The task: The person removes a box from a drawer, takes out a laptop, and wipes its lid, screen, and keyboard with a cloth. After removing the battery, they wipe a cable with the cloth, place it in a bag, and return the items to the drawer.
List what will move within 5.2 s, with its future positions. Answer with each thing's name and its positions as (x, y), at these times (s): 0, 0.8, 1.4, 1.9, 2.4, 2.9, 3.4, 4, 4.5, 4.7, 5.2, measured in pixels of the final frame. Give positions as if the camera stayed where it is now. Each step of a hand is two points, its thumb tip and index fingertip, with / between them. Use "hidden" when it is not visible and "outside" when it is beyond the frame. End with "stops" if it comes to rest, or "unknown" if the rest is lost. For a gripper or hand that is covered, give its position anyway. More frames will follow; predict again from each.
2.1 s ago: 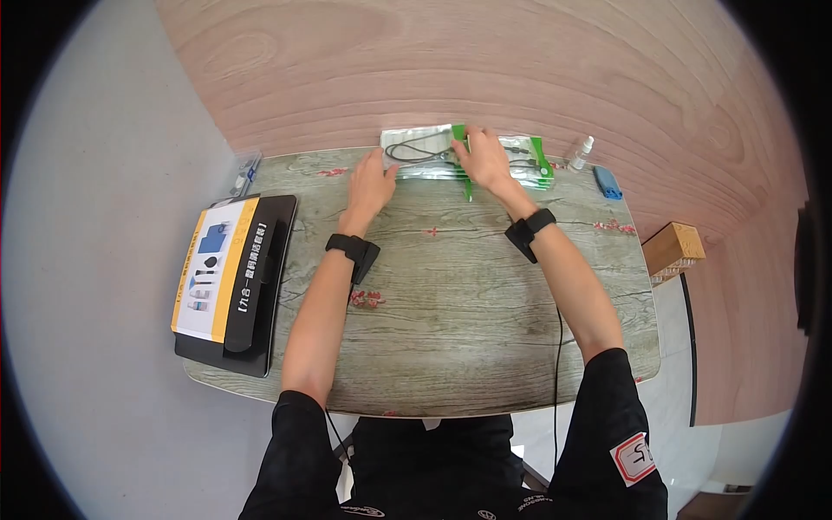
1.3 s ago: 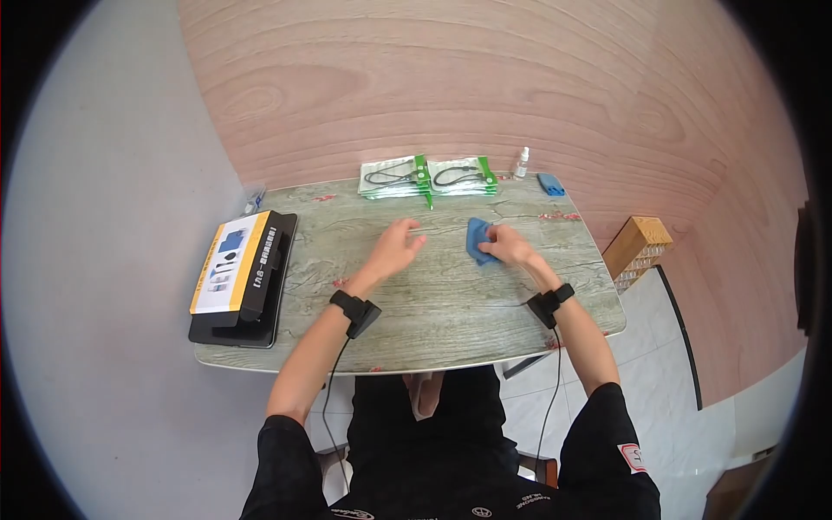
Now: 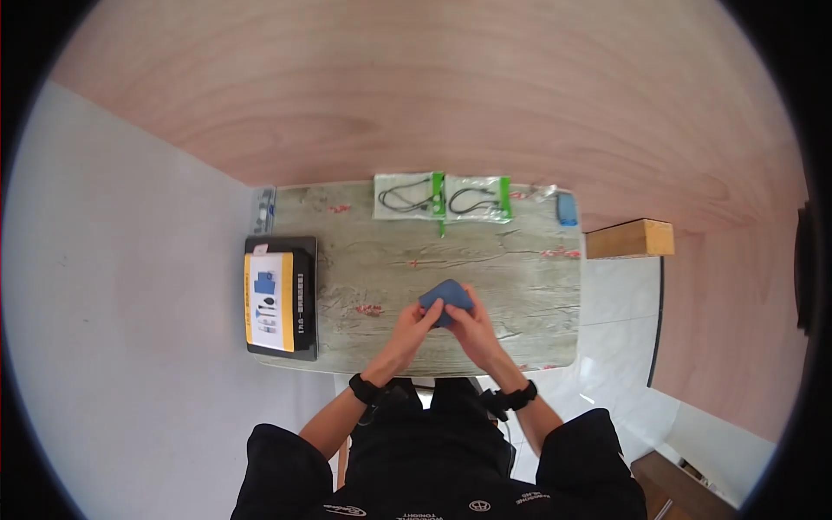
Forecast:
folded blue cleaning cloth: (446, 302) (487, 303) (527, 214) stops
yellow and black cleaning kit box: (273, 300) (273, 300) (273, 300) (273, 300) (273, 300) (274, 300) (274, 301) (278, 305) (333, 326) (377, 332) (418, 328)
black Acer laptop: (289, 299) (289, 299) (289, 299) (289, 299) (289, 299) (288, 301) (289, 300) (291, 302) (332, 313) (377, 320) (415, 320)
left hand: (438, 301)/(448, 302) (481, 291)/(486, 298) (374, 351)/(381, 355) (278, 363)/(293, 368) (249, 348)/(279, 352) (248, 348)/(276, 349) (247, 348)/(276, 342) (252, 349)/(274, 332) (274, 341)/(300, 338) (300, 320)/(323, 333) (343, 306)/(353, 323)
right hand: (449, 308)/(448, 290) (502, 297)/(511, 288) (532, 214)/(531, 213) (534, 216)/(547, 216) (372, 237)/(378, 237) (260, 241)/(293, 241) (259, 239)/(292, 240) (274, 245)/(304, 247) (375, 284)/(391, 292) (437, 310)/(438, 324) (484, 314)/(475, 332)

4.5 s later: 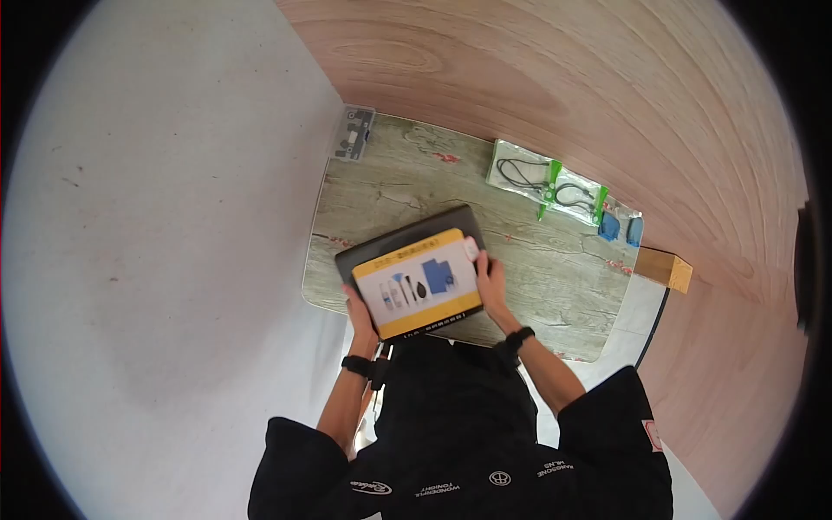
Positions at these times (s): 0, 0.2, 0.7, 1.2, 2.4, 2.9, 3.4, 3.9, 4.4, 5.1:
yellow and black cleaning kit box: (417, 283) (465, 300) (504, 304) (503, 304) (501, 299) (434, 196) (427, 166) (428, 164) (429, 154) (427, 156)
black Acer laptop: (412, 266) (461, 286) (499, 294) (501, 297) (497, 295) stops
left hand: (343, 287)/(366, 285) (391, 274)/(402, 287) (443, 269)/(435, 282) (444, 271)/(423, 287) (470, 291)/(449, 297) (388, 194)/(385, 197) (371, 172)/(368, 189) (380, 181)/(385, 192) (383, 170)/(386, 184) (441, 281)/(422, 292)
right hand: (481, 254)/(484, 263) (527, 293)/(517, 303) (562, 307)/(544, 317) (560, 304)/(547, 316) (536, 316)/(529, 317) (483, 218)/(482, 223) (473, 180)/(468, 190) (465, 193)/(469, 208) (476, 196)/(471, 206) (539, 310)/(540, 321)

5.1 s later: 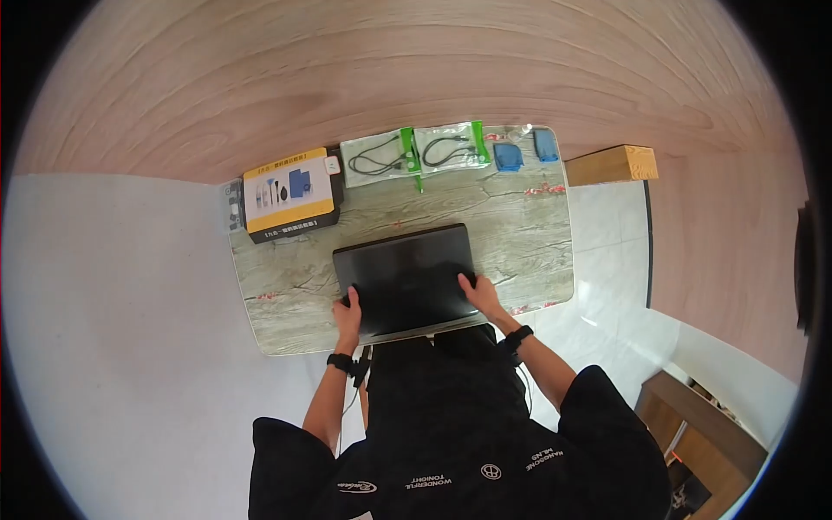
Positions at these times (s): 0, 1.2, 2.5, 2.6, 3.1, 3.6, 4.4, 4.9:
black Acer laptop: (407, 279) (419, 288) (594, 427) (598, 443) (632, 481) (648, 482) (650, 489) (640, 504)
left hand: (351, 288)/(348, 302) (357, 305)/(366, 320) (600, 461)/(593, 449) (608, 469)/(602, 457) (652, 479)/(647, 471) (667, 476)/(664, 471) (664, 486)/(661, 482) (651, 505)/(648, 502)
right hand: (457, 276)/(472, 284) (476, 266)/(486, 276) (602, 400)/(597, 387) (599, 424)/(595, 408) (617, 495)/(615, 484) (629, 499)/(628, 491) (640, 499)/(639, 492) (632, 508)/(632, 502)

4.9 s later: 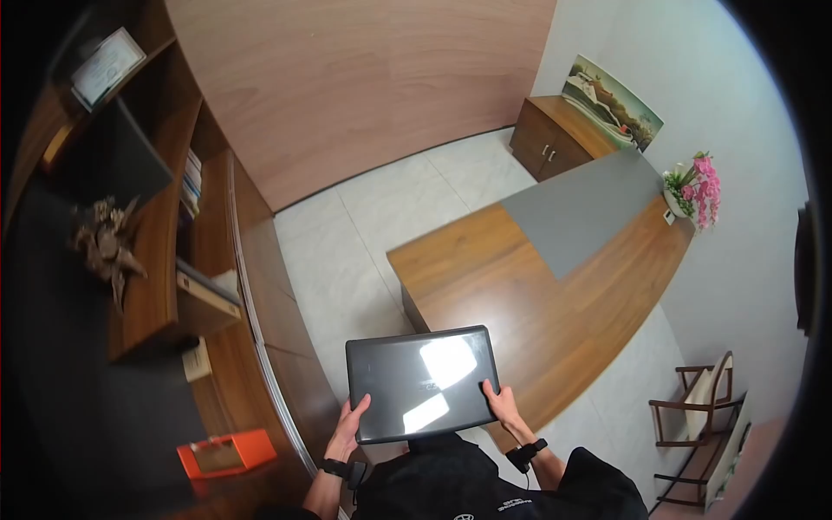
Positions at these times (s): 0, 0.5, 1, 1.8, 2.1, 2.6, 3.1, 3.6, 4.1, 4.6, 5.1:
black Acer laptop: (422, 383) (359, 262) (367, 199) (445, 186) (460, 232) (465, 251) (473, 258) stops
left hand: (368, 396)/(371, 389) (311, 246)/(316, 248) (333, 153)/(339, 161) (456, 140)/(439, 152) (493, 192)/(478, 195) (508, 225)/(496, 222) (515, 235)/(499, 226) (515, 236)/(501, 234) (506, 223)/(495, 228) (507, 224)/(495, 227) (502, 227)/(497, 218)
right hand: (484, 382)/(484, 392) (415, 257)/(414, 275) (399, 200)/(389, 222) (444, 208)/(426, 215) (438, 238)/(422, 238) (430, 256)/(420, 246) (431, 269)/(425, 259) (434, 270)/(426, 257) (432, 272)/(428, 260) (430, 258)/(422, 241) (432, 256)/(417, 246)

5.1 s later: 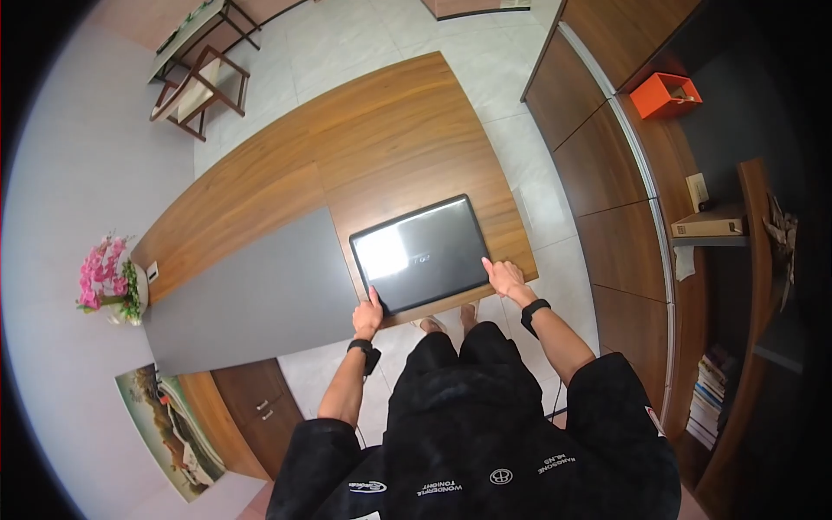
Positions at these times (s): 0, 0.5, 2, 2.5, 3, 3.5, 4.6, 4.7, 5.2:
black Acer laptop: (420, 253) (419, 253) (435, 235) (435, 235) (435, 235) (435, 235) (435, 235) (435, 235) (425, 237)
wooden desk drawer: hidden hidden (436, 297) (446, 316) (447, 327) stops
left hand: (373, 287)/(372, 310) (373, 288)/(376, 311) (348, 326)/(339, 309) (349, 325)/(340, 307) (349, 324)/(338, 307) (349, 324)/(337, 306) (349, 323)/(336, 307) (348, 322)/(335, 308) (361, 283)/(370, 291)
right hand: (484, 258)/(496, 282) (484, 259)/(493, 286) (448, 290)/(447, 289) (463, 348)/(462, 346) (460, 341)/(461, 349) (463, 349)/(456, 359) (491, 329)/(489, 334) (488, 332)/(485, 336) (487, 249)/(494, 255)

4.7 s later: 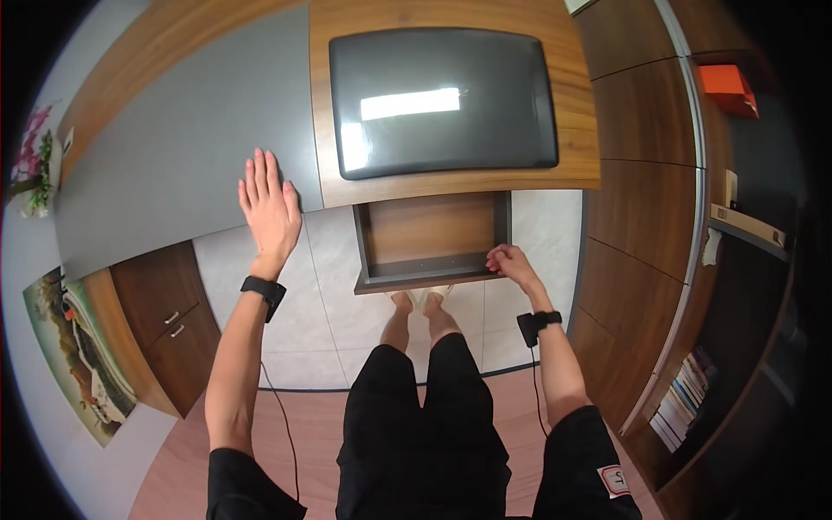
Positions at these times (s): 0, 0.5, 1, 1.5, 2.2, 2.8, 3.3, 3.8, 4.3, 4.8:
black Acer laptop: (445, 100) (426, 106) (415, 118) (438, 161) (438, 283) (434, 284) hidden hidden hidden hidden
left hand: (286, 184)/(269, 153) (332, 106)/(341, 132) (341, 92)/(337, 130) (342, 163)/(347, 193) (380, 284)/(380, 298) (385, 234)/(382, 235) (388, 235)/(386, 236) (391, 242)/(388, 242) stops
right hand: (496, 252)/(488, 258) (570, 111)/(563, 130) (552, 92)/(554, 139) (579, 156)/(569, 184) (518, 267)/(514, 283) (493, 223)/(492, 227) (491, 223)/(493, 227) (487, 222)/(489, 224) (485, 221)/(488, 222) (477, 231)/(481, 231)

